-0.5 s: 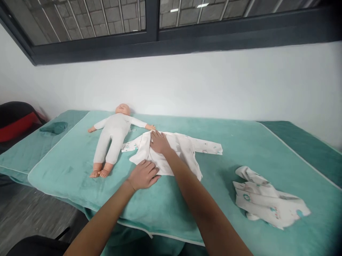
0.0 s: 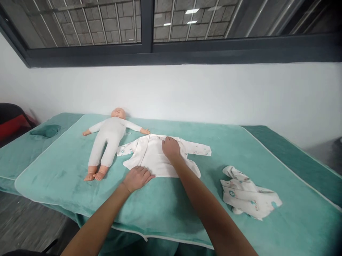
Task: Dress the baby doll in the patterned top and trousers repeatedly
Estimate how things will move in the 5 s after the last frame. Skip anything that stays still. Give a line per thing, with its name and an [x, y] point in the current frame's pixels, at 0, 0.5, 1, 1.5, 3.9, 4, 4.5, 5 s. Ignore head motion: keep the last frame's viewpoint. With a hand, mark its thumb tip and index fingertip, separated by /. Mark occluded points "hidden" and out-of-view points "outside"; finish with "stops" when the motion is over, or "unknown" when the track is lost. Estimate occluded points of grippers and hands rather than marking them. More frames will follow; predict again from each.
baby doll with white cloth body: [111, 135] [111, 135] [111, 135] [111, 135] [166, 162] [165, 161] [169, 159] [175, 160]
white patterned baby top: [160, 156] [159, 155] [161, 156] [162, 158] [141, 163] [141, 163] [148, 165] [149, 161]
left hand: [153, 177]/[147, 177] [151, 174]/[146, 177] [145, 181]/[153, 176] [141, 178]/[144, 179] [158, 160]/[153, 151] [157, 160]/[153, 152] [145, 148]/[143, 146] [139, 142]/[138, 142]
right hand: [164, 140]/[165, 140] [162, 151]/[159, 146] [189, 181]/[182, 176] [189, 179]/[186, 180] [154, 126]/[153, 122] [141, 137]/[141, 132] [144, 134]/[144, 132] [149, 137]/[150, 135]

